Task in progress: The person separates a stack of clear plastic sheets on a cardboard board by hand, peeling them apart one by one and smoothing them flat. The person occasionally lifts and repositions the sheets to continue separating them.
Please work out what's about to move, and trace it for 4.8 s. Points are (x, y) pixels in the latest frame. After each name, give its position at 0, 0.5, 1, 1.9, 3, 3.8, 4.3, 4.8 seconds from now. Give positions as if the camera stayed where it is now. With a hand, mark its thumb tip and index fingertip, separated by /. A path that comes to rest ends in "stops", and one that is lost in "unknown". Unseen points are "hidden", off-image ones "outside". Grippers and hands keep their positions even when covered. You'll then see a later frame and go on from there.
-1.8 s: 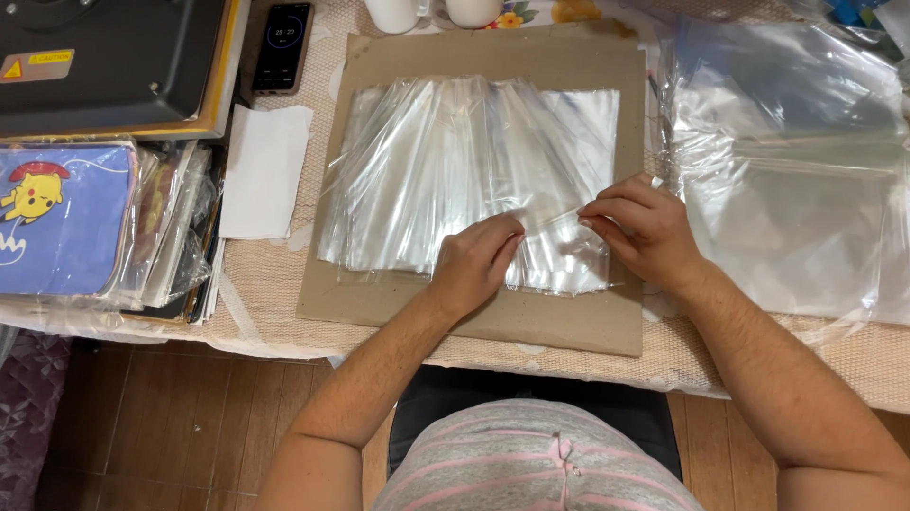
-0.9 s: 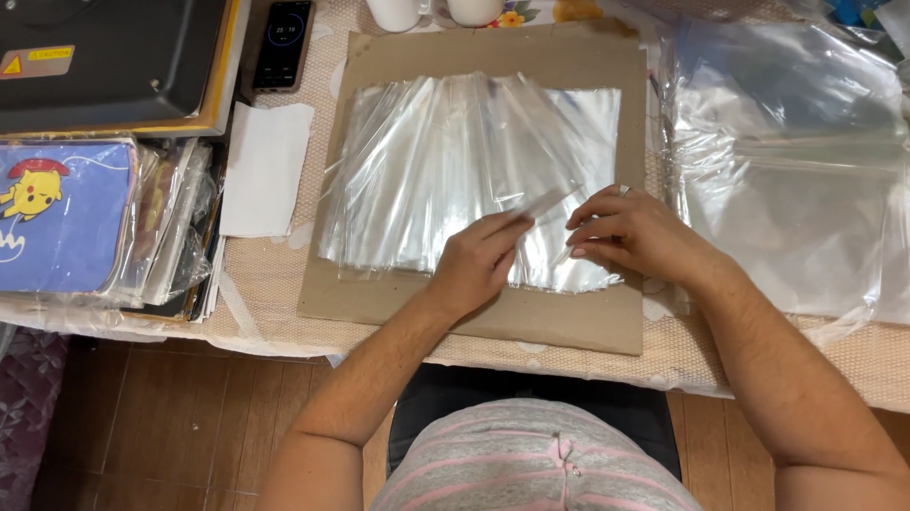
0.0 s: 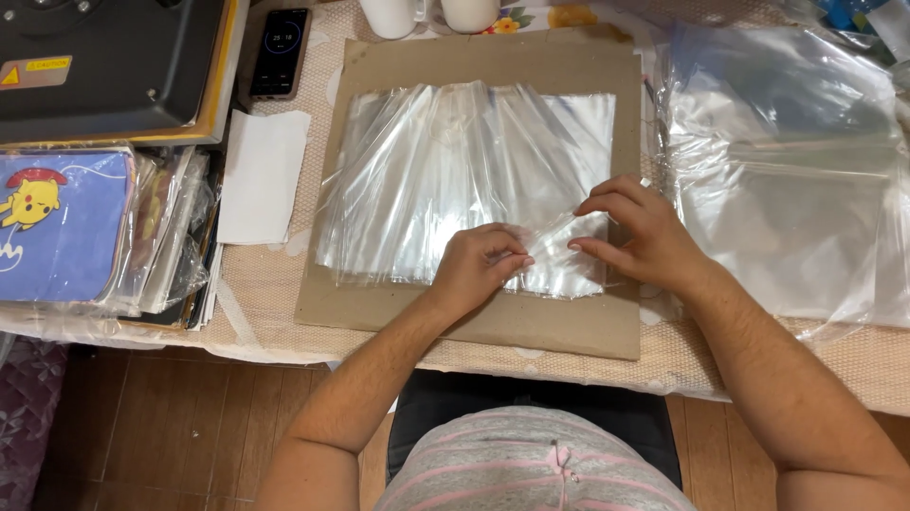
left hand: (528, 257)/(529, 250) (516, 240)/(512, 197) (526, 256)/(532, 251) (535, 263)/(540, 255) (532, 265)/(534, 256) (509, 243)/(522, 232) (546, 276)/(541, 256) (513, 242)/(525, 213)
right hand: (573, 239)/(576, 212) (578, 262)/(569, 257) (575, 236)/(570, 236) (571, 257)/(570, 250) (567, 249)/(564, 245) (577, 266)/(569, 238) (574, 240)/(569, 239) (579, 277)/(565, 241)

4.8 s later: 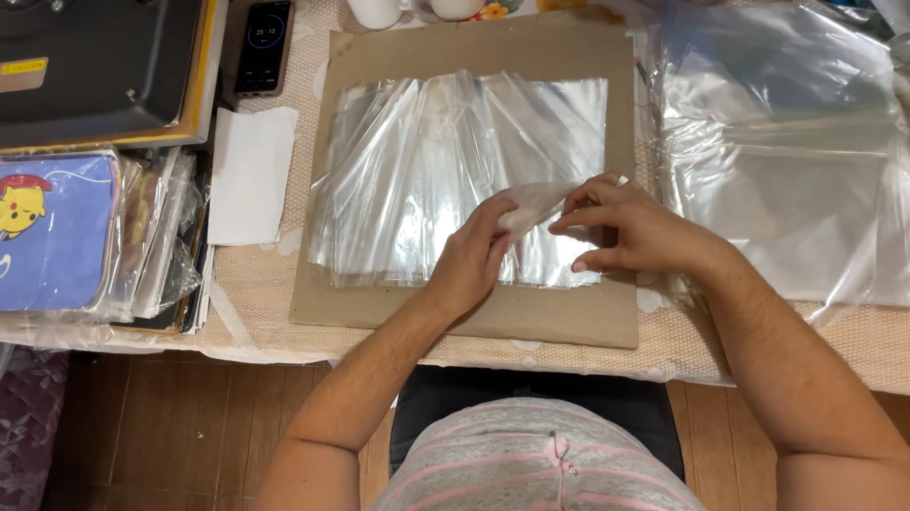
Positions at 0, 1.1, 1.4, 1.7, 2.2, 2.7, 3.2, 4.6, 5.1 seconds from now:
bunch of clear plastic sheets: (446, 179) (438, 176) (430, 181) (448, 187) (359, 162) (359, 174) (359, 173) (369, 171) (379, 170)
left hand: (505, 235)/(516, 205) (513, 237)/(518, 230) (506, 249)/(520, 253) (510, 237)/(562, 243) (316, 209)/(267, 201) (322, 233)/(296, 226) (326, 233)/(300, 229) (459, 156)/(471, 134) (465, 189)/(466, 149)
right hand: (572, 268)/(557, 232) (580, 141)/(528, 203) (538, 124)/(532, 136) (540, 105)/(561, 72) (488, 124)/(509, 73) (493, 231)/(505, 153) (419, 206)/(368, 213) (452, 205)/(426, 208) (529, 239)/(521, 214)

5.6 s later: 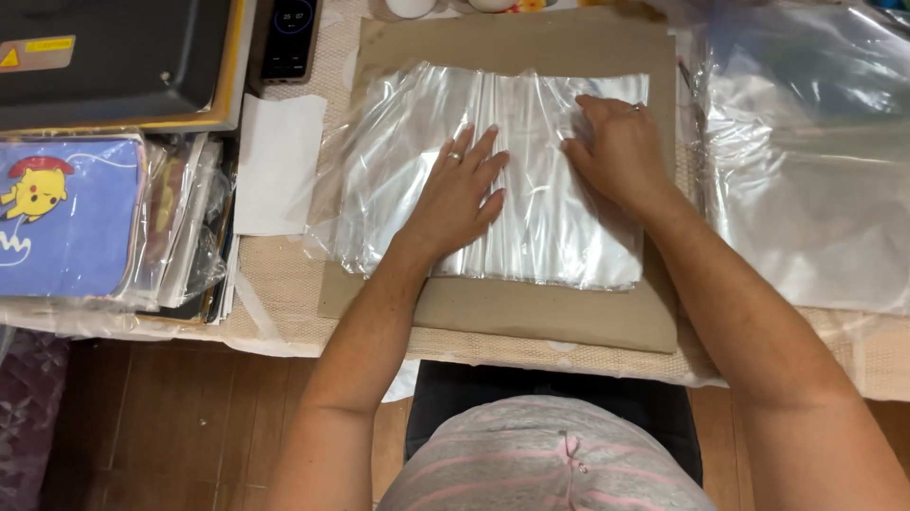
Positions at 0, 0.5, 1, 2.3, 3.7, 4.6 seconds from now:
bunch of clear plastic sheets: (409, 168) (414, 174) (424, 168) (437, 170) (429, 166) (422, 172)
left hand: (500, 192)/(507, 158) (566, 152)/(543, 121) (534, 129)/(515, 132) (534, 129)/(522, 98) (515, 164)/(531, 124) (543, 121)/(540, 137)
right hand: (565, 140)/(579, 97) (580, 136)/(579, 97) (531, 189)/(552, 116) (591, 132)/(559, 124) (589, 133)/(600, 121) (540, 148)/(560, 146)

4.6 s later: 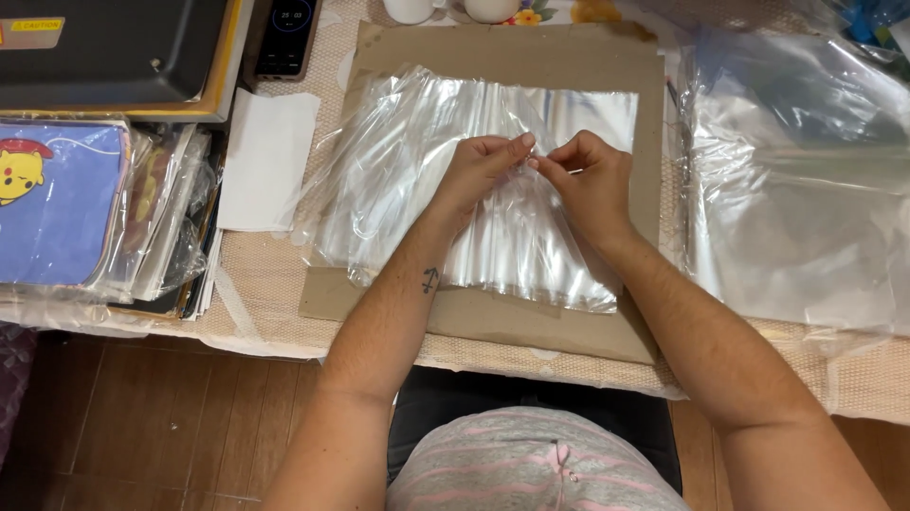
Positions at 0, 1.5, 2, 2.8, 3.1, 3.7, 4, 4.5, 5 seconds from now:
bunch of clear plastic sheets: (415, 177) (425, 178) (408, 170) (401, 164) (404, 159) (515, 199) (536, 206) (545, 198) (546, 202)
left hand: (537, 133)/(533, 149) (489, 151)/(477, 99) (383, 121)/(394, 61) (361, 121)/(363, 78) (370, 122)/(364, 83) (387, 151)/(391, 123) (467, 205)/(469, 152) (464, 269)/(473, 216) (472, 272)/(501, 223)
right hand: (533, 160)/(552, 159) (588, 142)/(613, 90) (579, 145)/(612, 105) (427, 129)/(454, 134) (398, 112)/(440, 128) (548, 182)/(569, 162) (570, 181)/(592, 173) (585, 174)/(603, 177) (597, 165)/(617, 177)

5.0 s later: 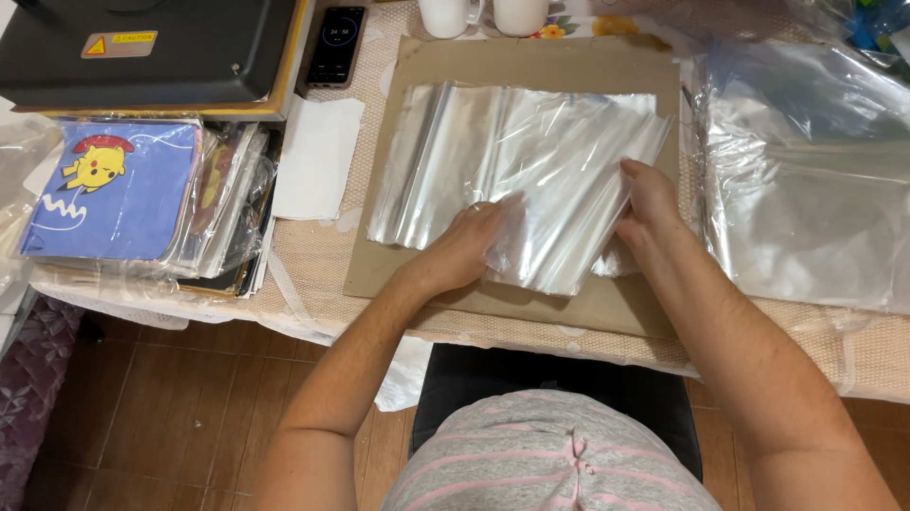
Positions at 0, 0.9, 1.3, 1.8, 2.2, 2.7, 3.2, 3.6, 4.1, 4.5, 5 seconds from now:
bunch of clear plastic sheets: (572, 192) (555, 185) (569, 171) (604, 158) (607, 161) (552, 186) (536, 189) (538, 190) (547, 201) (579, 203) (630, 173)
left hand: (504, 254)/(530, 210) (535, 185)/(527, 176) (531, 169)/(464, 154) (476, 201)/(477, 128) (515, 220)/(505, 153) (484, 201)/(469, 134) (481, 185)/(506, 155) (495, 175)/(476, 144) (493, 191)/(507, 198) (492, 191)/(477, 155) (447, 18)/outside
right hand: (619, 158)/(636, 172) (554, 183)/(570, 166) (559, 173)/(570, 149) (581, 207)/(597, 184) (587, 210)/(605, 193) (575, 178)/(595, 170) (551, 166)/(552, 163) (559, 172)/(546, 168) (571, 178)/(555, 171) (608, 193)/(590, 180) (660, 185)/(646, 171)

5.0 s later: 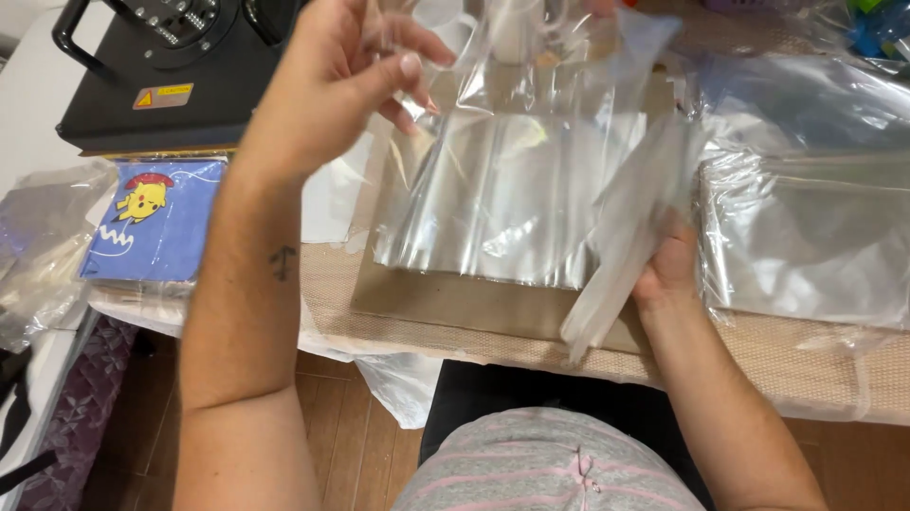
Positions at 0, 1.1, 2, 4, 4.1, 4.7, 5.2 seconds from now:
bunch of clear plastic sheets: (611, 192) (585, 173) (558, 212) (497, 93) (482, 91) (509, 207) (477, 212)
left hand: (416, 64)/outside (572, 181)/(579, 166) (531, 166)/(522, 183) unknown
right hand: (654, 201)/(642, 188) (609, 154)/(585, 130) (598, 167)/(574, 154) (573, 145)/(555, 135) (579, 153)/(562, 144) (595, 208)/(600, 202) (512, 200)/(519, 135)

